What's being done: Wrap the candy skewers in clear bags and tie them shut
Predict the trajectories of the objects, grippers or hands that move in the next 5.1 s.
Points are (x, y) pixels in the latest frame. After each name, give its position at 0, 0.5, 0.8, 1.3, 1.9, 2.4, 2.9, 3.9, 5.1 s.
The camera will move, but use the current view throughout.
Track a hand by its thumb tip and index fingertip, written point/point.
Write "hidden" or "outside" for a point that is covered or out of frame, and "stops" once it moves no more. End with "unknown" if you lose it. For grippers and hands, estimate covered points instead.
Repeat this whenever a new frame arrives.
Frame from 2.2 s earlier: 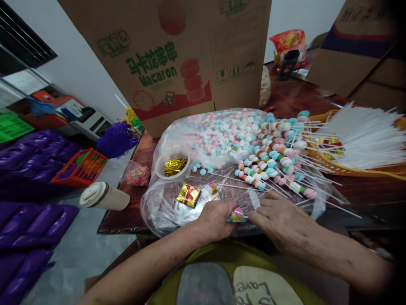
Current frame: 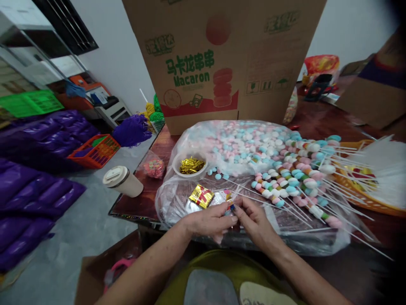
pastel candy skewer in clear bag: (227, 220) (194, 234) (181, 223) (165, 209) (164, 209) (189, 193) (219, 202) (226, 226) (228, 215)
gold twist tie: hidden hidden hidden hidden hidden (198, 185) (223, 188) (231, 203) (232, 198)
left hand: (241, 221)/(240, 224) (211, 225)/(211, 226) (194, 215)/(197, 213) (166, 191)/(172, 195) (167, 191)/(171, 196) (190, 178)/(196, 180) (223, 187)/(226, 191) (231, 206)/(233, 209) unknown
right hand: (233, 205)/(232, 212) (218, 218)/(203, 218) (200, 213)/(200, 224) (186, 167)/(188, 164) (183, 160)/(185, 158) (199, 185)/(203, 189) (222, 188)/(230, 199) (231, 211)/(221, 197) (233, 205)/(231, 211)

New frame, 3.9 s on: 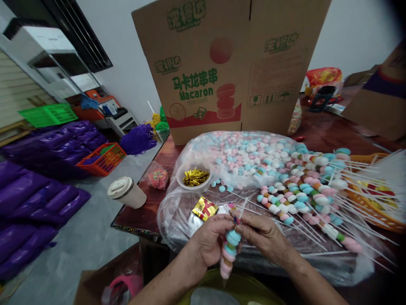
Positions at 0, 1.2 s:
pastel candy skewer in clear bag: (231, 247) (232, 234)
right hand: (236, 230)/(225, 214) (238, 223)/(236, 229)

